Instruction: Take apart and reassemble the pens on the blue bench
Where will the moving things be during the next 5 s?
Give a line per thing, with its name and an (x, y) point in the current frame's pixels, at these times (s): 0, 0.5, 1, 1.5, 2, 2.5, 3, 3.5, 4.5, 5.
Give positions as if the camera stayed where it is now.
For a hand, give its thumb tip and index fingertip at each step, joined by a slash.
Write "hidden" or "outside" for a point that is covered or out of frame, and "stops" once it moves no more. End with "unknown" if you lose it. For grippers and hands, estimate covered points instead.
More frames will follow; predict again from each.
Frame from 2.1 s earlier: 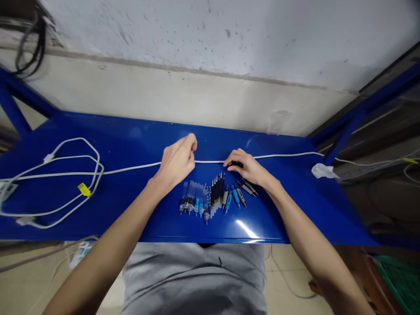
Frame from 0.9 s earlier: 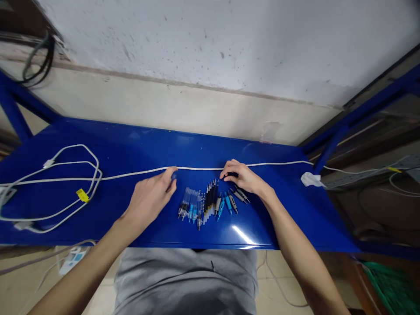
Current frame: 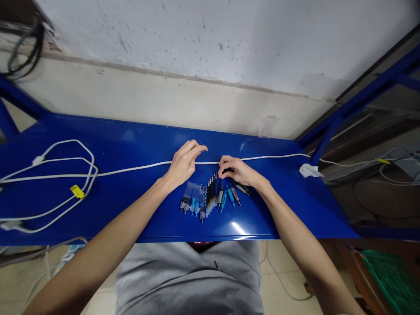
clear pen barrel with dark clicker: (191, 153) (199, 153) (199, 157) (200, 155) hidden hidden hidden hidden (206, 163) (202, 161)
black ink refill: (219, 185) (216, 151) (215, 154) (218, 152) (212, 156) (209, 157) (206, 157) (205, 157) hidden hidden
small metal pen spring: hidden hidden hidden hidden hidden hidden (205, 189) (204, 188) (214, 160) hidden
left hand: (197, 153)/(209, 152) (199, 152)/(205, 150) (205, 155)/(208, 157) (204, 155)/(207, 157) (207, 158)/(210, 157) (209, 161)/(209, 166) (203, 156)/(205, 163) (202, 156)/(204, 162) (212, 165)/(215, 159) (207, 157)/(212, 155)
right hand: (220, 175)/(219, 180) (224, 148)/(225, 149) (227, 150)/(225, 151) (232, 147)/(230, 149) (218, 154)/(217, 158) (208, 157)/(212, 165) (206, 192)/(206, 189) (203, 190)/(205, 188) (210, 158)/(216, 158) (238, 174)/(236, 170)

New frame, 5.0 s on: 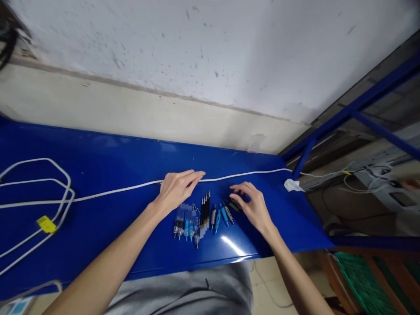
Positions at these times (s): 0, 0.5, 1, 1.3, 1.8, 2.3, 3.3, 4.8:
gray pen grip with tip: (232, 206) (234, 183) (212, 173) (212, 175) (212, 181) (210, 181) stops
left hand: (201, 176)/(205, 173) (200, 176)/(202, 175) (198, 175)/(200, 176) (199, 177)/(202, 178) (200, 184)/(217, 166) (199, 179)/(206, 173) (203, 181)/(204, 178) (190, 180)/(191, 179)
right hand: (231, 193)/(229, 188) (235, 184)/(236, 186) (214, 171)/(213, 171) (213, 172)/(211, 171) (205, 182)/(205, 181) (210, 176)/(216, 190) (214, 175)/(215, 185) (213, 183)/(214, 181)

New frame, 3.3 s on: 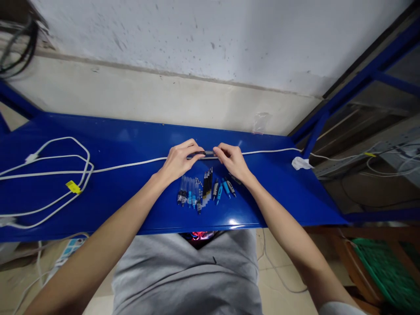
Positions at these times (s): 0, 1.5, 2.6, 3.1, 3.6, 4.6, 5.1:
clear pen barrel with dark clicker: (182, 191) (182, 191) (183, 178) (193, 132) (197, 154) (202, 147) (200, 151)
left hand: (204, 154)/(205, 153) (192, 154)/(193, 155) (183, 177)/(184, 179) (195, 138)/(200, 127) (204, 152)/(211, 143) (199, 149)/(209, 144) (203, 150)/(208, 148)
right hand: (214, 147)/(216, 159) (215, 159)/(216, 157) (213, 169)/(210, 175) (213, 168)/(211, 172) (214, 169)/(211, 174) stops

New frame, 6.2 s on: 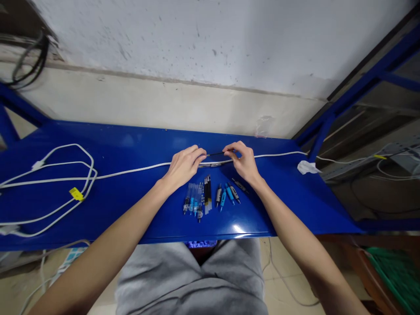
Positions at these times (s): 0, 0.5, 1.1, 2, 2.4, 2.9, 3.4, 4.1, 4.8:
black ink refill: (215, 154) (216, 154) (212, 153) (210, 159) (207, 156) (203, 153) stops
left hand: (205, 156)/(207, 157) (207, 158)/(208, 157) (205, 156)/(205, 154) (209, 161)/(209, 162) (212, 162)/(211, 166) (201, 153)/(202, 158) stops
right hand: (226, 151)/(223, 153) (224, 149)/(224, 152) (222, 149)/(224, 149) (213, 157)/(215, 161) (210, 158)/(213, 165) (203, 184)/(202, 182) (197, 188)/(203, 182) (196, 184)/(201, 182) (197, 183)/(201, 182)

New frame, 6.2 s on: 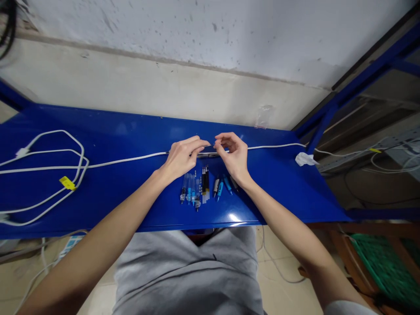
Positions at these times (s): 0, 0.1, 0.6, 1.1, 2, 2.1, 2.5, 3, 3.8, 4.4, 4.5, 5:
dark gray pen grip with tip: hidden hidden hidden (237, 176) (215, 146) (212, 144) (205, 152) (214, 151) stops
left hand: (201, 147)/(210, 146) (202, 147)/(211, 146) (210, 153)/(209, 154) (208, 151)/(211, 153) (205, 147)/(208, 147) (202, 148)/(208, 135) (200, 155)/(215, 132) (208, 153)/(209, 150) (208, 152)/(209, 150) (210, 154)/(210, 153) (211, 154)/(210, 153) (210, 151)/(207, 150)
right hand: (214, 143)/(216, 140) (213, 144)/(215, 141) (207, 147)/(214, 149) (239, 181)/(239, 176) (221, 144)/(219, 145) (216, 142)/(215, 144) (205, 151)/(203, 155) (219, 140)/(224, 160) (213, 148)/(213, 152) (214, 145)/(217, 162) (214, 145)/(219, 161) (218, 142)/(222, 158)

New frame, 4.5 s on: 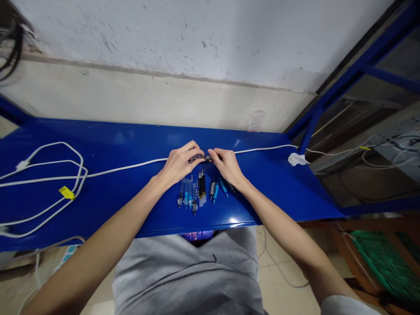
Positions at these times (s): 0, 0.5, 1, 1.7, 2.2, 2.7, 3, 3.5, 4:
clear pen barrel with dark clicker: (197, 158) (196, 156) (194, 155) (195, 164) (190, 165) (190, 165) (190, 165) hidden hidden
clear pen barrel with clicker: (180, 193) (180, 193) (180, 193) (180, 193) (180, 193) (175, 160) (188, 134) (191, 148) (191, 149)
dark gray pen grip with tip: (209, 158) (209, 156) (207, 154) (207, 162) (206, 163) (202, 164) hidden hidden hidden
left hand: (206, 159)/(205, 157) (205, 156)/(203, 155) (202, 154)/(200, 154) (200, 165)/(197, 166) (180, 180)/(179, 177) (179, 162)/(182, 156) (192, 134)/(197, 127) (196, 145)/(202, 139) (197, 146)/(201, 140)
right hand: (208, 150)/(214, 164) (212, 147)/(216, 162) (211, 150)/(212, 157) (209, 163)/(211, 162) (211, 164)/(210, 162) (196, 187)/(201, 169) stops

